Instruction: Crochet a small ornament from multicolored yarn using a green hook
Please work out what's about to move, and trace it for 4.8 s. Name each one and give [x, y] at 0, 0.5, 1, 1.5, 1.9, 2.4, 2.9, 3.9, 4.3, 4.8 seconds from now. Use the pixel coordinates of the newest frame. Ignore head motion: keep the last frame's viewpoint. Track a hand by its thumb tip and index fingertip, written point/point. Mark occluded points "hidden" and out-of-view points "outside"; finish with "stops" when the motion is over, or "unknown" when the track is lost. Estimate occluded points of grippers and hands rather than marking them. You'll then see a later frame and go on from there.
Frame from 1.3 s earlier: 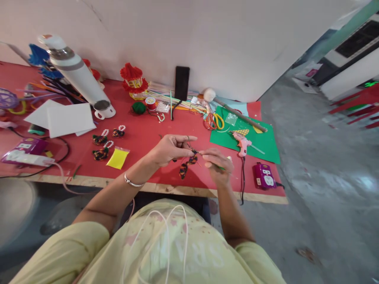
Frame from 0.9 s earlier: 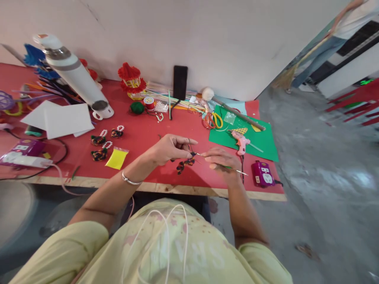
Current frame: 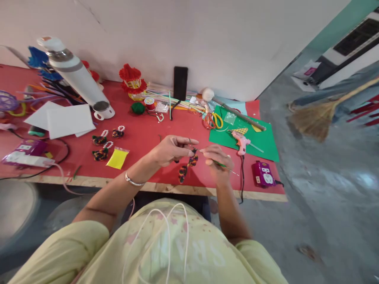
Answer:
green crochet hook: [219, 164] [227, 164] [205, 167] [225, 153] [224, 160] [210, 175] [224, 160] [213, 169] [224, 165] [208, 168]
multicolored yarn crochet piece: [188, 165] [180, 165] [189, 149] [192, 167] [189, 163] [193, 166] [191, 168] [191, 164] [183, 163] [189, 149]
left hand: [195, 155]/[198, 145] [188, 163]/[195, 156] [200, 153]/[199, 139] [193, 165]/[200, 157] [194, 162]/[199, 157] [198, 158]/[201, 151] [193, 165]/[201, 159] [200, 155]/[200, 141] [194, 159]/[198, 148] [200, 153]/[199, 138]
right hand: [204, 162]/[203, 155] [211, 168]/[207, 162] [198, 158]/[198, 153] [215, 160]/[210, 158] [207, 164]/[204, 162] [200, 166]/[197, 164] [211, 163]/[205, 162] [200, 163]/[198, 158] [211, 166]/[207, 161] [198, 159]/[197, 155]

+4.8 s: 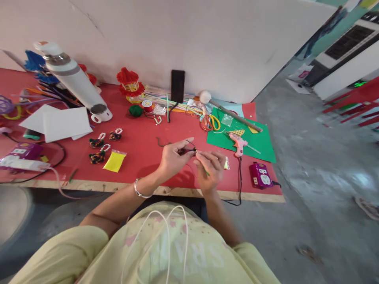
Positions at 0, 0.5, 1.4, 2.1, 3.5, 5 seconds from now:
green crochet hook: [205, 170] [220, 167] [220, 169] [223, 167] [217, 162] [215, 167]
multicolored yarn crochet piece: [187, 151] [181, 165] [187, 166] [186, 164] [197, 166] [187, 166]
left hand: [197, 154]/[196, 140] [192, 161]/[195, 150] [197, 160]/[200, 150] [198, 156]/[198, 145] [202, 159]/[203, 150] [191, 159]/[195, 154]
right hand: [195, 161]/[194, 156] [203, 166]/[201, 160] [209, 168]/[207, 162] [209, 164]/[207, 158] [207, 156]/[203, 155] [198, 164]/[195, 161]

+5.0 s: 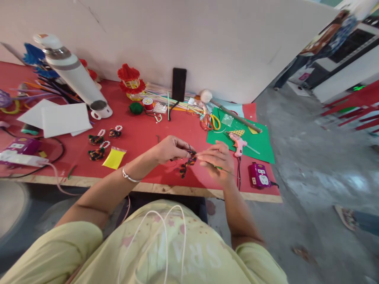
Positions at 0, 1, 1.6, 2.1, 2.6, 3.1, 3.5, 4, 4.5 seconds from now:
green crochet hook: [216, 166] [203, 174] [225, 156] [211, 164] [221, 160] [226, 159] [214, 166] [214, 161] [220, 149]
multicolored yarn crochet piece: [188, 164] [193, 154] [182, 163] [190, 156] [185, 161] [180, 162] [195, 163] [189, 155] [187, 160]
left hand: [192, 157]/[196, 152] [201, 152]/[200, 140] [191, 162]/[195, 155] [199, 153]/[199, 140] [194, 161]/[196, 153] [190, 164]/[194, 160] [202, 159]/[202, 152] [199, 154]/[197, 141] [192, 159]/[198, 151]
right hand: [199, 162]/[196, 160] [196, 160]/[195, 157] [209, 158]/[205, 155] [199, 157]/[198, 152] [205, 160]/[203, 155] [211, 161]/[207, 157] [203, 158]/[202, 153] [203, 156]/[201, 152] [211, 152]/[206, 151]

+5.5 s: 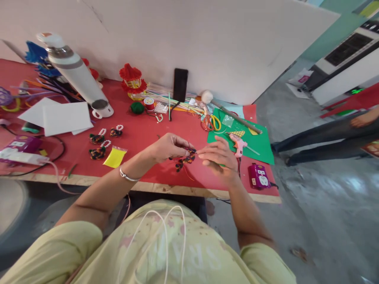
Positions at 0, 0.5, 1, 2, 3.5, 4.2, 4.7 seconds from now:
green crochet hook: [220, 165] [213, 163] [222, 158] [209, 168] [215, 159] [212, 161] [221, 157]
multicolored yarn crochet piece: [185, 160] [191, 156] [187, 157] [192, 158] [196, 153] [192, 154] [185, 158]
left hand: [191, 156]/[195, 150] [196, 151]/[197, 137] [192, 155]/[197, 147] [194, 152]/[196, 141] [200, 150]/[202, 142] [204, 146]/[200, 138] [199, 152]/[194, 148]
right hand: [202, 161]/[198, 157] [200, 156]/[199, 151] [207, 159]/[204, 153] [198, 158]/[196, 154] [209, 152]/[207, 150] [204, 150]/[203, 147] [208, 154]/[206, 152]

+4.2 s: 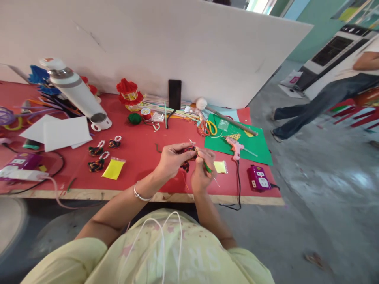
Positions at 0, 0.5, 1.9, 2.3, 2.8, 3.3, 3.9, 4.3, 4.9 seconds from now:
green crochet hook: [207, 166] [215, 163] [208, 169] [209, 162] [206, 160] [205, 159] [204, 158] [204, 160] [206, 157]
multicolored yarn crochet piece: [187, 161] [180, 166] [188, 157] [186, 161] [188, 162] [189, 160] [187, 160] [183, 158] [180, 161]
left hand: [198, 152]/[194, 145] [193, 159]/[189, 155] [196, 161]/[194, 158] [192, 158]/[190, 144] [192, 159]/[190, 147] [191, 159]/[189, 147] [188, 157]/[188, 147] [187, 156]/[185, 143] [184, 158]/[187, 146]

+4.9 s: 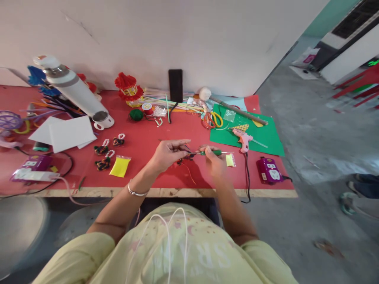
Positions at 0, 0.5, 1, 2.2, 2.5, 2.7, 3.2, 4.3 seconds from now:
green crochet hook: [213, 152] [206, 164] [216, 160] [216, 161] [222, 158] [218, 153] [216, 153] [223, 158]
multicolored yarn crochet piece: [185, 158] [184, 156] [179, 164] [181, 162] [180, 167] [186, 170] [187, 163] [186, 172]
left hand: [190, 154]/[192, 141] [190, 150]/[188, 139] [189, 157]/[193, 149] [191, 155]/[192, 143] [190, 162]/[194, 150] [192, 164]/[195, 156] [195, 161]/[198, 147] [192, 163]/[202, 154]
right hand: [206, 147]/[203, 150] [194, 158]/[192, 155] [201, 157]/[199, 157] [202, 159]/[201, 154] [207, 159]/[203, 157] [214, 151]/[207, 155] [214, 151]/[207, 153] [215, 160]/[212, 158]

